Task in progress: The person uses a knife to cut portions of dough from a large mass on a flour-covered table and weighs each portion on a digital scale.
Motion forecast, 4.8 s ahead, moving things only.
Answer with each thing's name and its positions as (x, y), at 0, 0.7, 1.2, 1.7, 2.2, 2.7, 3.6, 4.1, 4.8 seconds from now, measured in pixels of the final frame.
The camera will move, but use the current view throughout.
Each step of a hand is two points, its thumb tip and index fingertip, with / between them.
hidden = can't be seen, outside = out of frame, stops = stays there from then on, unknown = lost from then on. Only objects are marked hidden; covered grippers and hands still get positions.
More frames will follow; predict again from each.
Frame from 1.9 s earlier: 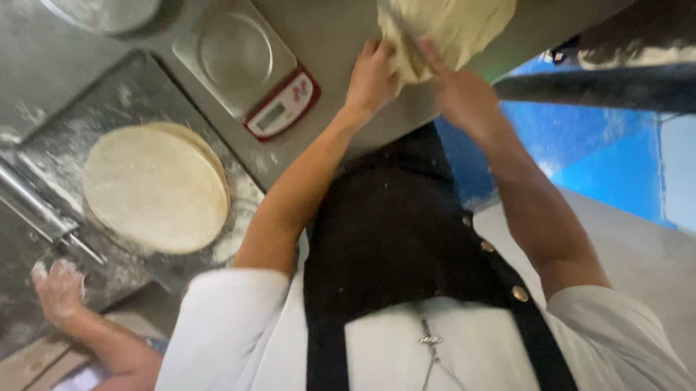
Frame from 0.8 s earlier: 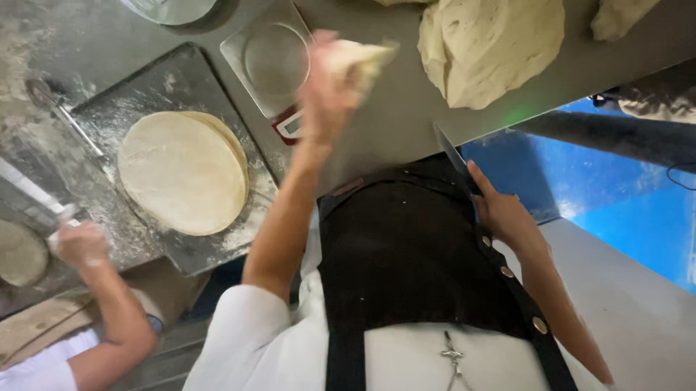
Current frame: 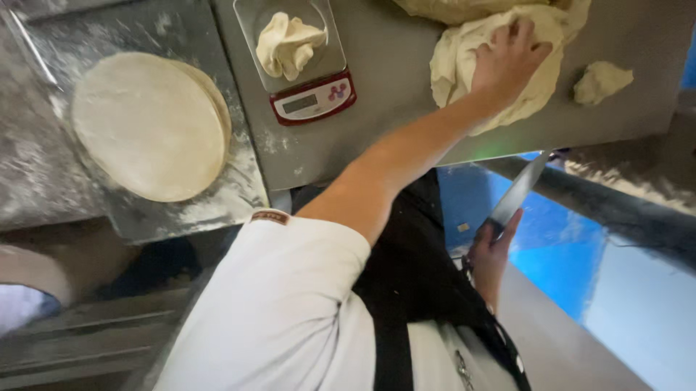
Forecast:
large kitchen knife: (514, 198) (477, 161) (285, 71) (271, 82) (392, 109) (502, 133) (320, 84) (286, 67) (555, 75)
small dough scrap: hidden hidden hidden (272, 99) (439, 141) (449, 87) (442, 87) stops
left hand: (519, 64)/(539, 45) (392, 79)/(390, 51) (286, 74)/(251, 61) (283, 117)/(281, 114) (432, 149)/(438, 131) (445, 109)/(438, 70) (267, 58)/(262, 55) (311, 140)/(314, 135) (458, 89)/(450, 77)
right hand: (485, 231)/(520, 215) (460, 203)/(488, 176) (348, 112)/(316, 79) (333, 106)/(285, 80) (418, 78)/(413, 39) (487, 169)/(521, 140) (367, 129)/(350, 86) (340, 125)/(306, 74) (535, 98)/(540, 84)

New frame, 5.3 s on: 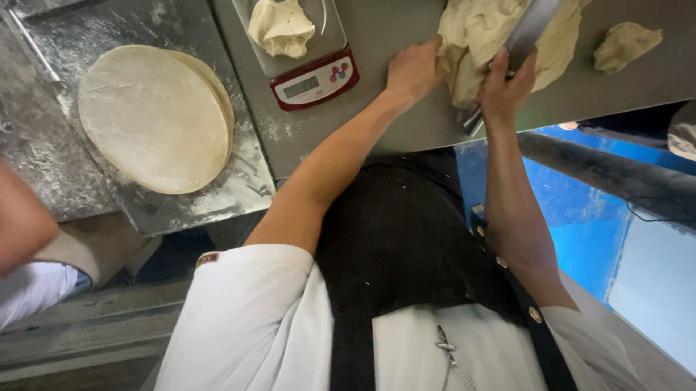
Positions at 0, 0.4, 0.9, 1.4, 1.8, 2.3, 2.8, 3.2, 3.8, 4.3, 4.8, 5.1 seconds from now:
large kitchen knife: (524, 41) (526, 28) (329, 49) (287, 72) (294, 64) (520, 17) (499, 26) (449, 50) (436, 84) (463, 75) (452, 85) (439, 76)
left hand: (439, 65)/(438, 43) (371, 65)/(363, 76) (284, 57)/(279, 65) (274, 66)/(274, 72) (297, 91)/(293, 86) (441, 62)/(443, 39) (424, 70)/(425, 35) (426, 65)/(424, 63) (380, 57)/(381, 37) (388, 32)/(391, 27) (410, 72)/(413, 66) (412, 70)/(408, 71)
right hand: (502, 50)/(516, 40) (499, 54)/(528, 37) (369, 93)/(365, 61) (312, 85)/(304, 68) (343, 95)/(344, 83) (504, 65)/(503, 71) (490, 44)/(492, 52) (453, 82)/(460, 80) (446, 120)/(456, 111) (461, 118)/(463, 113) (455, 130)/(459, 127) (446, 118)/(454, 122)

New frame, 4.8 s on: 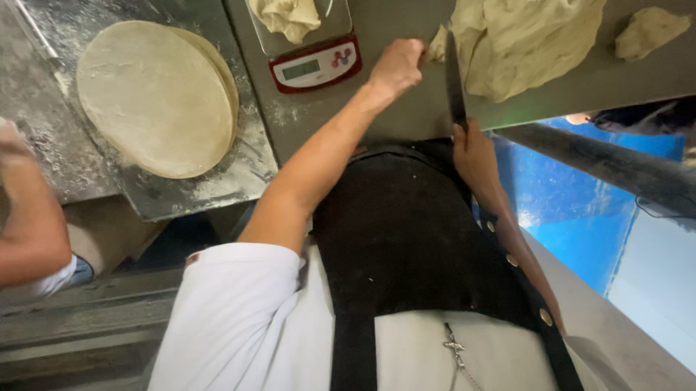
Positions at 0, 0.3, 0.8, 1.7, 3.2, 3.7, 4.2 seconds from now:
large kitchen knife: (455, 81) (442, 73) (434, 69) (408, 65) (543, 8) outside outside
folded, creased dough portion: (285, 15) (285, 15) (285, 15) (285, 15) outside outside outside
left hand: (413, 68)/(416, 61) (415, 65)/(411, 67) (295, 20)/(303, 29) (234, 12)/(231, 13) outside outside outside
right hand: (457, 128)/(461, 125) (448, 116)/(457, 119) (443, 115)/(450, 116) (423, 109)/(428, 100) (542, 18)/outside (540, 11)/(536, 2) (574, 0)/(559, 5)

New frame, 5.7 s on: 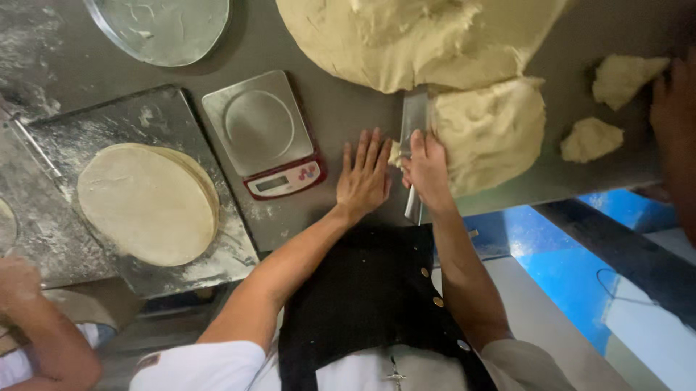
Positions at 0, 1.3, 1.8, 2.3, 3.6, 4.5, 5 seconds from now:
large kitchen knife: (414, 122) (402, 108) (418, 103) (416, 103) (436, 191) (467, 198) (463, 181)
medium dough mass: (484, 136) (484, 136) (484, 136) (484, 136) (484, 136) (447, 130) (436, 139)
left hand: (387, 177)/(386, 140) (389, 192)/(386, 162) (389, 187)/(388, 158) (390, 185)/(388, 154) (393, 169)/(382, 134) (424, 128)/(436, 126) (406, 127)/(391, 90)
right hand: (415, 134)/(409, 144) (407, 75)/(397, 87) (416, 70)/(410, 90) (413, 84)/(411, 104) (434, 227)/(427, 242) (449, 230)/(434, 240) (433, 213)/(431, 214)

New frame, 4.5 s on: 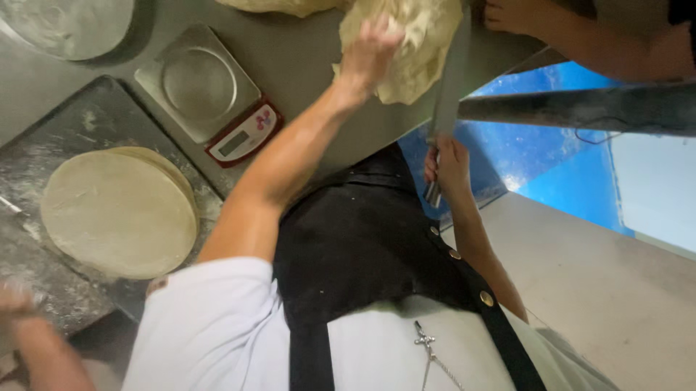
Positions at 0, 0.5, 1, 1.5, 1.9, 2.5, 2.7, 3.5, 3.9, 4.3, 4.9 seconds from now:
large kitchen knife: (448, 92) (436, 72) (401, 62) (349, 47) (376, 101) (370, 101) (351, 96) (322, 72) (379, 78) (380, 80) (360, 60)
rounded dough portion: hidden hidden hidden (349, 58) (342, 90) (338, 89) (340, 93) (200, 89) (193, 91) stops
left hand: (383, 50)/(393, 42) (362, 48)/(334, 12) (367, 37)/(360, 14) (348, 74)/(341, 59) (328, 106)/(311, 89) (329, 114)/(329, 92) (332, 115)/(333, 96) (177, 72)/(155, 60) (337, 106)/(336, 71) (344, 107)/(347, 95) (342, 103)/(339, 89)
right hand: (442, 133)/(432, 152) (420, 119)/(418, 123) (403, 118)/(406, 99) (371, 88)/(364, 48) (411, 147)/(397, 110) (390, 151)/(390, 114) (379, 136)/(367, 104) (351, 110)/(340, 73) (389, 122)/(396, 97) (393, 122)/(399, 91) (373, 98)/(381, 82)

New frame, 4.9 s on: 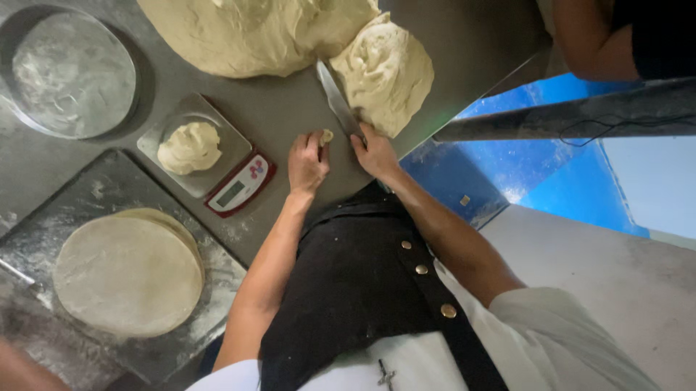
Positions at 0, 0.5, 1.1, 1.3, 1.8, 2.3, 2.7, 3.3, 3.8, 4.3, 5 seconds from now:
large kitchen knife: (339, 103) (343, 99) (353, 95) (363, 105) (350, 120) (166, 174) (139, 180) (327, 138) (386, 116) (344, 123) (339, 101)
tiny dough scrap: hidden hidden hidden hidden hidden hidden (161, 182) (246, 172) hidden hidden hidden
left hand: (325, 143)/(321, 130) (325, 144)/(321, 134) (328, 140)/(322, 131) (338, 137)/(331, 126) (227, 141)/(232, 143) (161, 179)/(168, 182) (163, 180)/(164, 185) (247, 177)/(233, 176) (356, 85)/(351, 80) (339, 122)/(334, 113) (337, 116)/(335, 117)
right hand: (354, 135)/(360, 121) (354, 132)/(360, 120) (362, 134)/(364, 133) (370, 148)/(372, 150) (366, 160)/(370, 167) (234, 185)/(198, 162) (217, 181)/(160, 174) (358, 174)/(346, 141) (397, 162)/(403, 126) (375, 164)/(369, 134) (361, 137)/(362, 113)

